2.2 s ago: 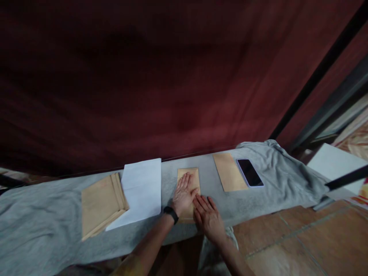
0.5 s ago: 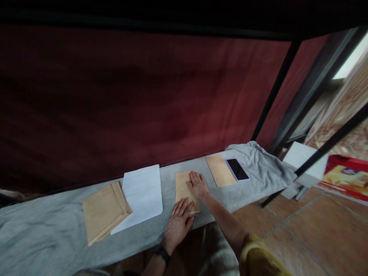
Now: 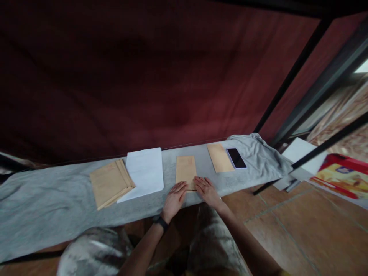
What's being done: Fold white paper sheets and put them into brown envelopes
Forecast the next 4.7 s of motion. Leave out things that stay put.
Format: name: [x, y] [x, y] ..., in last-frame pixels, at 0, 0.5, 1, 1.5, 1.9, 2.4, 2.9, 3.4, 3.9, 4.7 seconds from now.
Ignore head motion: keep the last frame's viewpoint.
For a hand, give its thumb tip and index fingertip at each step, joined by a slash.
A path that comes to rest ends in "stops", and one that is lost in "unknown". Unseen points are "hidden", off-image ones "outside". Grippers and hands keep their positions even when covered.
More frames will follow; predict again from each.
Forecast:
brown envelope: [186, 173] [187, 174] [185, 174] [187, 172] [185, 174] [197, 169] [191, 172] [188, 171] [188, 174] [188, 174]
left hand: [185, 192]/[189, 186] [181, 192]/[187, 186] [200, 186]/[200, 177] [186, 174]/[184, 166] [177, 187]/[176, 177] [191, 182]/[185, 176] unknown
right hand: [197, 187]/[193, 181] [189, 204]/[187, 191] [192, 203]/[188, 192] [192, 202]/[187, 190] [188, 200]/[187, 189] [199, 184]/[196, 189] [194, 188]/[190, 193] [193, 197]/[192, 185] [193, 197]/[195, 184] [198, 197]/[196, 188]

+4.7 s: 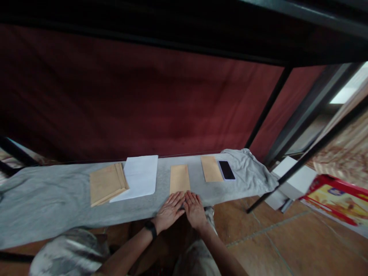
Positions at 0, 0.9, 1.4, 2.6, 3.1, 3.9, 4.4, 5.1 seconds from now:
brown envelope: [179, 181] [180, 180] [180, 181] [180, 178] [179, 179] [180, 178] [183, 168] [189, 177]
left hand: [183, 212]/[186, 198] [180, 199]/[182, 193] [188, 179]/[188, 171] [181, 208]/[186, 196] [181, 208]/[188, 196] [177, 198]/[183, 195] [182, 176]/[183, 179] [186, 197]/[189, 194]
right hand: [185, 203]/[185, 195] [183, 207]/[182, 197] [185, 207]/[182, 195] [179, 187]/[179, 180] [183, 181]/[184, 173] [193, 205]/[189, 193] [205, 209]/[203, 195] [188, 207]/[188, 195]

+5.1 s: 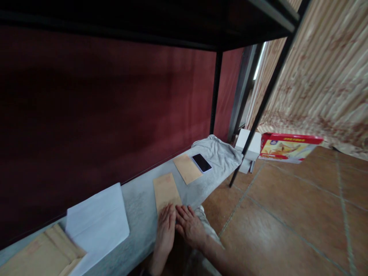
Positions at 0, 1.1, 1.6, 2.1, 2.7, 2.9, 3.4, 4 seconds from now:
brown envelope: [167, 193] [180, 180] [184, 182] [186, 176] [188, 169] stops
left hand: [172, 217]/[174, 210] [179, 198]/[173, 193] [183, 198]/[175, 190] [173, 211]/[175, 207] [173, 215]/[178, 211] stops
right hand: [177, 228]/[173, 213] [186, 198]/[184, 201] [189, 193]/[191, 200] unknown

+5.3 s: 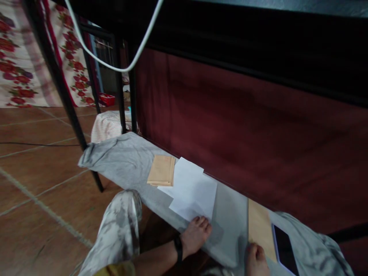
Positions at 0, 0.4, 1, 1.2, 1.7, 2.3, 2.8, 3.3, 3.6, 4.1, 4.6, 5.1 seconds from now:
white paper sheet: [195, 198] [210, 210] [217, 213] [216, 209] stops
left hand: [206, 231]/[207, 228] [223, 257]/[224, 254] [211, 236]/[208, 217] [211, 228]/[210, 213] [208, 216]/[207, 202] [218, 198]/[222, 191] [213, 189]/[212, 181] [213, 192]/[213, 185] [212, 219]/[213, 206] [208, 225]/[206, 208] [208, 225]/[206, 208] [213, 228]/[214, 214]

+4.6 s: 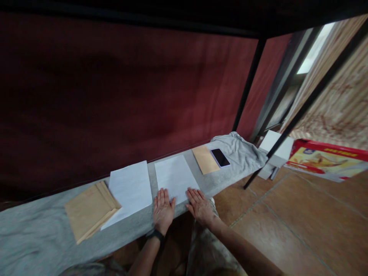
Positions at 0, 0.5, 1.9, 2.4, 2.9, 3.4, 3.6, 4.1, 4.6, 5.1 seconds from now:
white paper sheet: [175, 180] [175, 180] [175, 180] [175, 180] [175, 180] [175, 180] [175, 180] [173, 186] [176, 199] [176, 189]
left hand: [174, 199]/[165, 191] [178, 197]/[174, 187] [171, 179]/[165, 172] [172, 179]/[165, 172] [173, 181]/[169, 174] [176, 208]/[174, 196] [170, 208]/[175, 198] [162, 217]/[172, 209] [165, 230]/[173, 219] [162, 205]/[161, 194]
right hand: [188, 206]/[187, 193] [186, 195]/[185, 187] [173, 164]/[175, 158] [179, 166]/[181, 159] [187, 185]/[187, 176] [188, 186]/[188, 177] [190, 189]/[190, 180] [203, 197]/[196, 189] [203, 202]/[196, 194] [200, 190]/[196, 189]

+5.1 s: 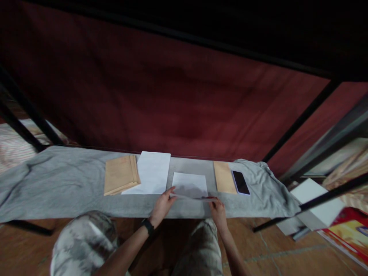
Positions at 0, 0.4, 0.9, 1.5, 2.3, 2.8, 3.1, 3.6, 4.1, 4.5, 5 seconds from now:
left hand: [173, 199]/[175, 189] [174, 194]/[170, 179] [174, 196]/[176, 183] [185, 192]/[183, 183] [185, 188]/[185, 179] [186, 190]/[181, 180] [186, 196]/[180, 185] [183, 200]/[180, 189] [184, 201]/[182, 191] [190, 189]/[188, 181] [184, 188]/[183, 179]
right hand: [211, 203]/[207, 201] [210, 196]/[208, 198] [209, 197]/[208, 195] [192, 190]/[193, 182] [190, 186]/[191, 179] [198, 189]/[203, 181] [199, 190]/[203, 181] [190, 199]/[192, 189] [195, 206]/[197, 195] [196, 202]/[198, 192] [188, 186]/[190, 180]

